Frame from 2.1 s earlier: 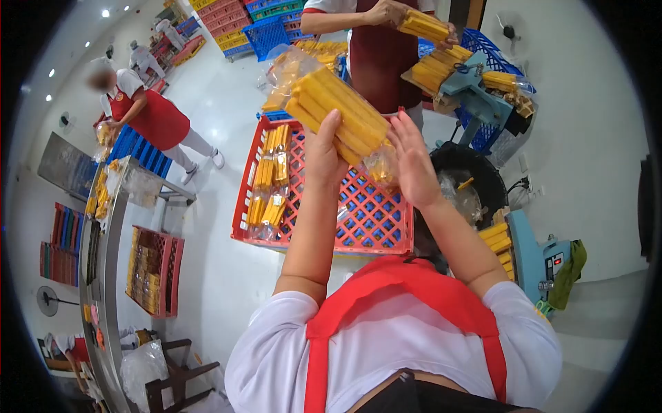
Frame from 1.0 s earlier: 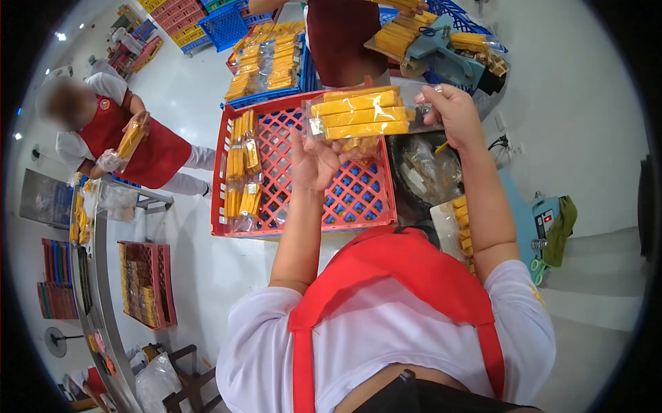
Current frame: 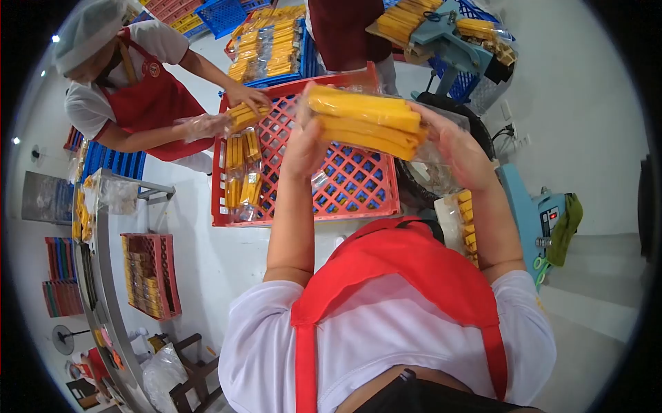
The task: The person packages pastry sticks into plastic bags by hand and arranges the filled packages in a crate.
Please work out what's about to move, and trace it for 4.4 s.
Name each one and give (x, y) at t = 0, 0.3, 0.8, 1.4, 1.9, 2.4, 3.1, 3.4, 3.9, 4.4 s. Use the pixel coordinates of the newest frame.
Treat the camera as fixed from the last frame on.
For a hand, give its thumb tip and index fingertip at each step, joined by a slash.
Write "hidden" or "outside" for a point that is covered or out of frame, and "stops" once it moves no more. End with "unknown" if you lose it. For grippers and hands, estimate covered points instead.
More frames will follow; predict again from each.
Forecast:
clear bag of yellow pastry sticks: (365, 121) (354, 114) (362, 127) (379, 133) (391, 118) (387, 125) (395, 120) (413, 128) (444, 144) (452, 141)
left hand: (304, 105)/(328, 88) (303, 99)/(328, 91) (307, 102)/(317, 90) (343, 107)/(361, 106) (351, 126)/(364, 109) (346, 106)/(371, 106) (360, 112)/(381, 111) (384, 114)/(399, 118) (437, 121)/(453, 131) (443, 117)/(462, 126)
right hand: (441, 130)/(414, 106) (432, 164)/(415, 122) (429, 150)/(413, 131) (447, 163)/(436, 121) (453, 134)/(433, 118) (445, 153)/(429, 121) (454, 144)/(440, 115) (457, 128)/(441, 110) (500, 114)/(512, 97) (497, 118)/(504, 110)

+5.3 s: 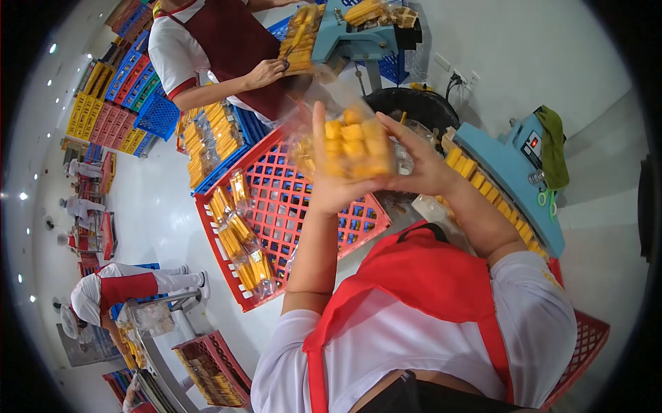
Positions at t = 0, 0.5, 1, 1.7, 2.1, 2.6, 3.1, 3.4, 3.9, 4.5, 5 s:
clear bag of yellow pastry sticks: (353, 145) (388, 158) (385, 148) (343, 262) (315, 269) (358, 223) (355, 222) (335, 222) (353, 222) stops
clear bag of yellow pastry sticks with green and white label: (261, 265) (261, 265) (261, 265) (261, 265) (261, 265) (261, 265) (260, 262) (258, 257) (276, 236) (276, 224) (330, 187)
left hand: (383, 185)/(321, 104) (362, 130)/(374, 120) (371, 128)/(392, 124) (330, 243)/(350, 236) (317, 290)/(320, 287) (272, 287)/(253, 288) (270, 270)/(248, 268) (261, 264)/(248, 267) (277, 259)/(259, 242) (272, 241)/(254, 222) (333, 226)/(306, 202)
right hand: (385, 181)/(379, 116) (383, 109)/(384, 79) (373, 106)/(372, 127) (353, 217)/(348, 216) (323, 245)/(320, 246) (370, 236)/(368, 236) (371, 245)/(370, 243) (349, 239)/(348, 236) (249, 204)/(243, 205) (258, 185)/(256, 165) (342, 174)/(314, 186)

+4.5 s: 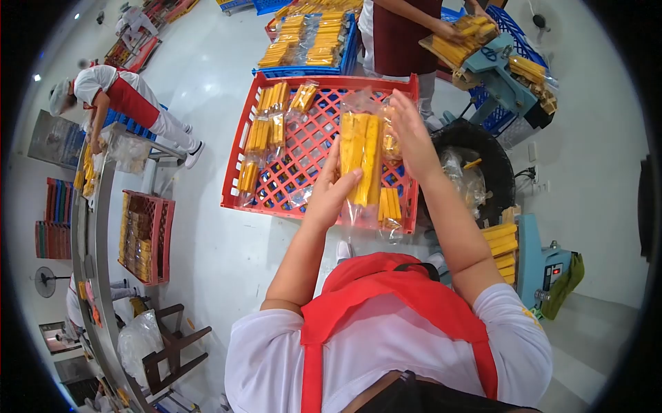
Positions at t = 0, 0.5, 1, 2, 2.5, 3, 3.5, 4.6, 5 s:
clear bag of yellow pastry sticks with green and white label: (360, 158) (431, 170) (421, 181) (423, 199) (422, 201) (406, 198) (393, 200) (386, 162) (382, 162)
left hand: (360, 172)/(347, 139) (422, 205)/(413, 166) (392, 149)/(401, 140) (388, 174)/(400, 168) (379, 189)/(392, 168) (373, 192)/(381, 166) (372, 191)/(375, 151) (352, 137)/(374, 137) (357, 140)/(379, 141)
right hand: (392, 114)/(395, 95) (456, 171)/(427, 159) (476, 187)/(458, 184) (458, 237)/(467, 201) (460, 238)/(469, 202) (447, 235)/(449, 200) (437, 235)/(428, 201) (428, 208)/(422, 174) (424, 211)/(413, 182)

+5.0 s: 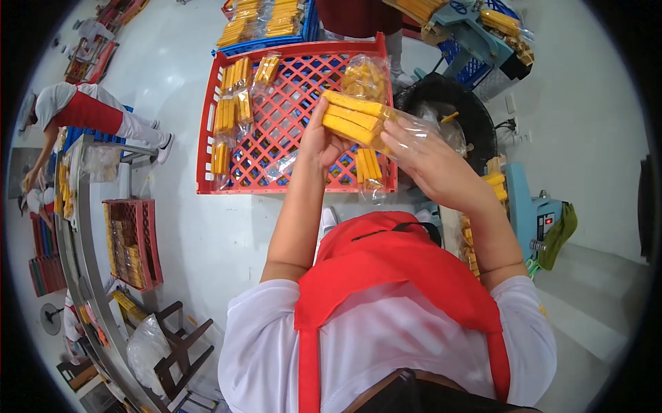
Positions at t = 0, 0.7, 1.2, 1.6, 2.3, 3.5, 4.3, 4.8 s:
clear bag of yellow pastry sticks with green and white label: (354, 118) (349, 109) (360, 104) (359, 112) (346, 127) (342, 105) (263, 128) (246, 142)
left hand: (323, 99)/(348, 97) (262, 116)/(305, 68) (326, 91)/(343, 74) (310, 96)/(330, 78) (298, 131)/(315, 94) (302, 99)/(327, 79) (246, 125)/(256, 107) (207, 153)/(229, 126)
right hand: (406, 163)/(389, 133) (417, 178)/(420, 133) (413, 171)/(415, 127) (410, 173)/(404, 140) (413, 179)/(404, 153) (394, 175)/(384, 137) (324, 166)/(304, 133) (317, 182)/(284, 153)

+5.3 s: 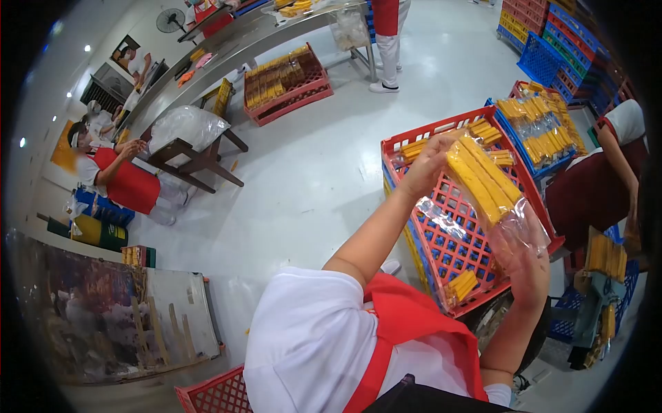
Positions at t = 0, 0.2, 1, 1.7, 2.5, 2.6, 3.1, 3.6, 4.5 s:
clear bag of yellow pastry sticks with green and white label: (482, 178) (482, 181) (480, 204) (482, 225) (537, 296) (544, 300) (540, 361) (557, 364) (555, 358)
left hand: (445, 151)/(458, 134) (444, 153)/(455, 134) (458, 169)/(469, 151) (469, 185)/(480, 197) (513, 299)/(547, 265) (525, 305)/(561, 271) (562, 347)/(555, 368) (581, 345)/(584, 336) (572, 345)/(577, 325)
right hand: (529, 244)/(524, 204) (520, 240)/(522, 202) (510, 249)/(518, 219) (497, 279)/(500, 255) (556, 292)/(548, 294) (568, 300)/(561, 298) (568, 359)/(568, 350) (566, 379)/(572, 364) (559, 373)/(565, 353)

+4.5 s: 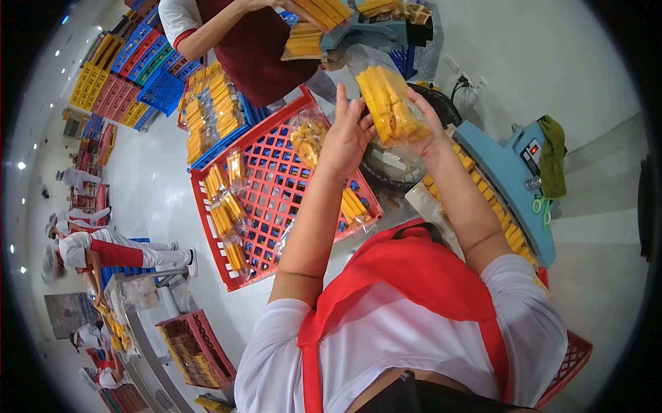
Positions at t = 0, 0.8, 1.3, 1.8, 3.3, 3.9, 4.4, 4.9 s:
clear bag of yellow pastry sticks with green and white label: (391, 105) (395, 118) (360, 120) (264, 171) (292, 231) (252, 237) (226, 248) (174, 313)
left hand: (356, 102)/(342, 89) (366, 112)/(378, 106) (349, 155)/(332, 123) (254, 205)/(229, 191) (280, 281)/(285, 279) (257, 247)/(266, 235) (229, 259)/(236, 244) (185, 321)/(182, 310)
right hand: (412, 89)/(384, 90) (412, 108)/(393, 104) (393, 106)/(375, 95) (282, 150)/(278, 132) (295, 226)/(301, 232) (268, 243)/(270, 248) (292, 263)/(294, 261) (323, 254)/(317, 247)

